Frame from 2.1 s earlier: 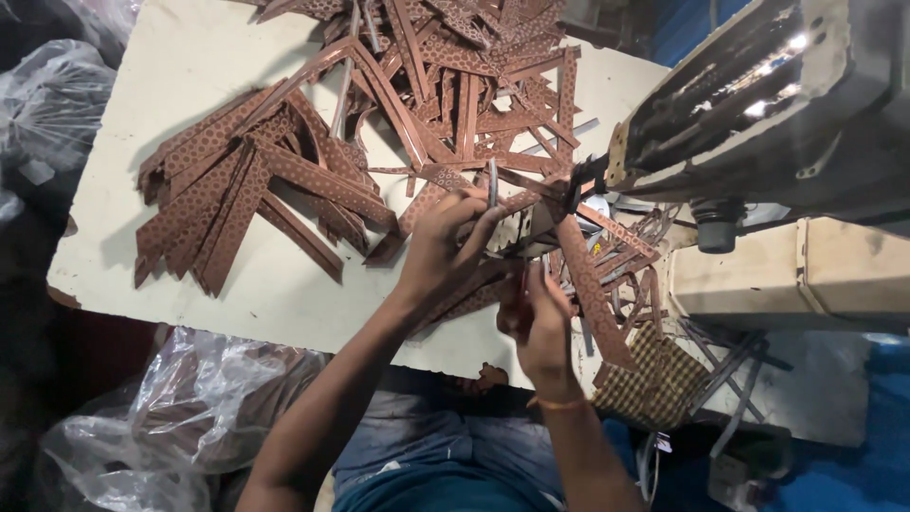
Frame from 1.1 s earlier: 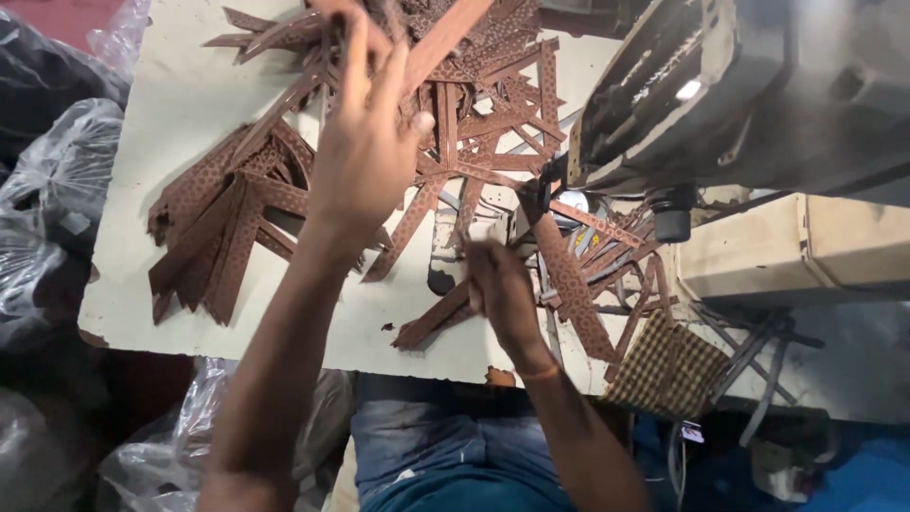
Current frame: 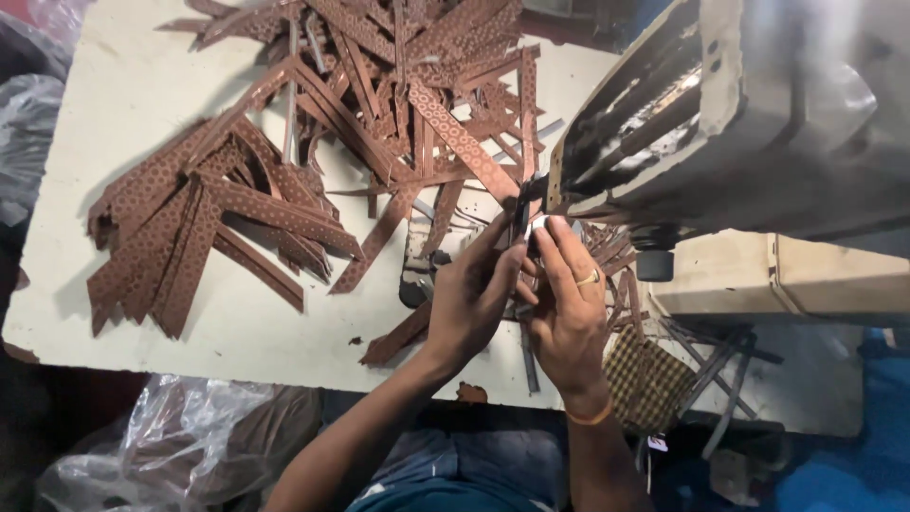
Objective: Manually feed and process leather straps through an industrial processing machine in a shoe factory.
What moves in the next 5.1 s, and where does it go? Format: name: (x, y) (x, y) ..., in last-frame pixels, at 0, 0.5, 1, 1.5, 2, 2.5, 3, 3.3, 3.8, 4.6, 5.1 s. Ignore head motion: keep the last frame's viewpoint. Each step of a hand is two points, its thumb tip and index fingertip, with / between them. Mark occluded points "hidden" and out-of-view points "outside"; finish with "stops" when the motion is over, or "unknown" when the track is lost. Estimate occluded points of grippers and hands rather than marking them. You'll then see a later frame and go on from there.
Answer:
brown patterned leather strap: (481, 164) (499, 147) (478, 117) (450, 174) stops
thin gray filler strip: hidden hidden hidden (622, 256) (691, 280) (582, 320) (659, 292) (572, 379) (514, 352) (500, 351) (541, 307)
brown patterned leather strap: hidden hidden hidden hidden hidden hidden hidden hidden hidden (203, 204) (397, 308)
left hand: (518, 251)/(511, 202) (518, 199)/(533, 208) (491, 141)/(495, 165) (458, 309)/(466, 311) (488, 335)/(493, 333) (501, 351)/(501, 346) (502, 353)/(502, 349) (498, 332)/(515, 342) (514, 354)/(513, 356) (251, 197)/(220, 186) (386, 320)/(372, 288)
right hand: (539, 281)/(548, 228) (870, 401)/(892, 386) (889, 374)/(904, 365) (625, 254)/(633, 257) (694, 303)/(703, 295) (597, 321)/(604, 311) (666, 298)/(675, 282) (595, 351)/(593, 348) (526, 373)/(522, 348) (504, 363)/(498, 352) (526, 361)/(524, 336)

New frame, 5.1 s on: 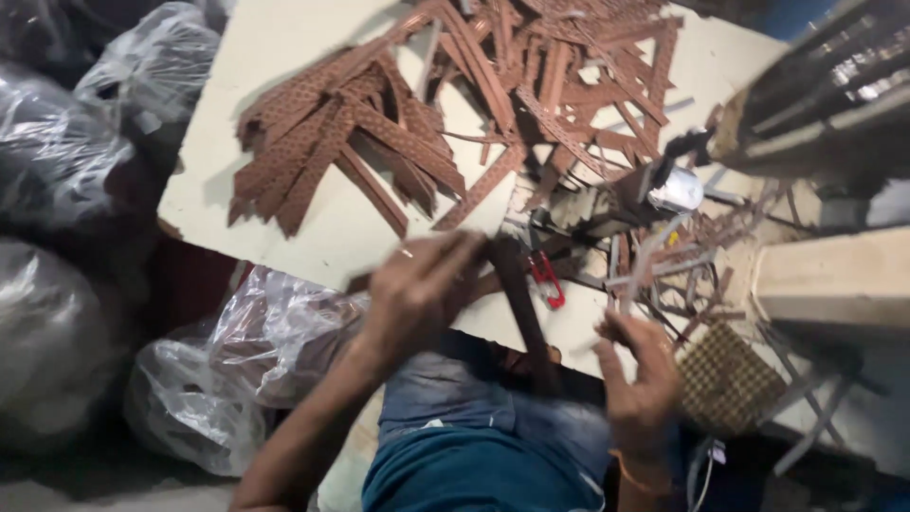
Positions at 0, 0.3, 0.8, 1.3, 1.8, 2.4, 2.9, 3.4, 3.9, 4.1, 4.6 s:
thin gray filler strip: (630, 292) (576, 321) (608, 409) (651, 355) (590, 349) (570, 324) (577, 344) (596, 335) (591, 359) (594, 352) (590, 337)
brown patterned leather strap: (491, 256) (576, 339) (610, 344) (559, 356) (603, 371) (586, 335) (586, 330) (590, 366) (587, 366) (589, 365) (586, 350)
left hand: (476, 267)/(472, 231) (546, 359)/(562, 340) (486, 376)/(492, 369) (543, 352)/(552, 351) (584, 358)/(593, 344) (569, 327)/(571, 321) (567, 321)/(575, 310) (574, 387)/(582, 368) (572, 390)/(568, 371) (575, 394)/(565, 372) (574, 374)/(568, 359)
right hand: (602, 342)/(605, 317) (588, 362)/(579, 354) (623, 371)/(612, 367) (641, 371)/(650, 342) (587, 377)/(582, 359) (571, 385)/(571, 372) (589, 403)/(579, 385) (601, 358)/(596, 346) (599, 355)/(616, 345) (602, 348)/(625, 341) (604, 335)/(617, 325)

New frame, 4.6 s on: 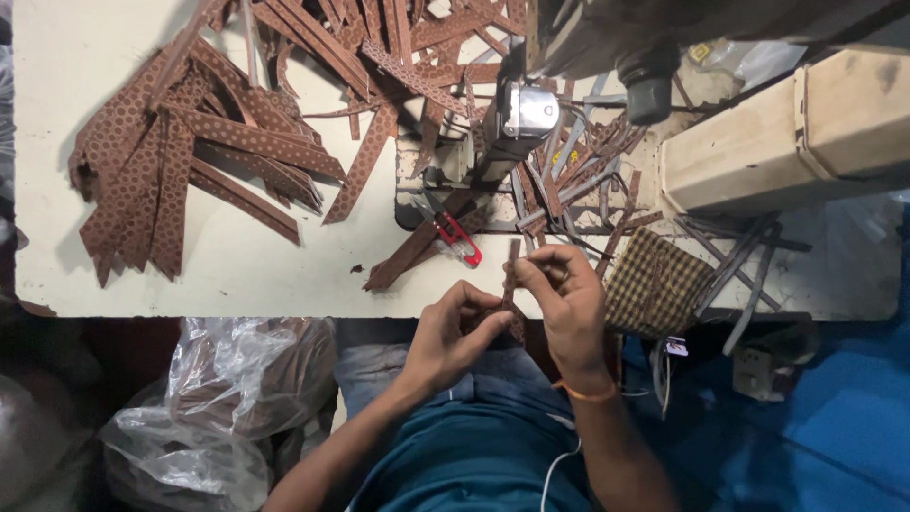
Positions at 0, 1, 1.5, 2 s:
thin gray filler strip: (510, 277) (497, 115) (496, 123) hidden
brown patterned leather strap: (509, 292) (489, 144) (489, 143) (493, 128)
left hand: (504, 318)/(497, 305) (496, 128)/(478, 115) (498, 127)/(481, 117) (486, 133)/(482, 126)
right hand: (521, 272)/(532, 258) (501, 158)/(508, 101) (503, 161)/(508, 105) (506, 160)/(506, 139)

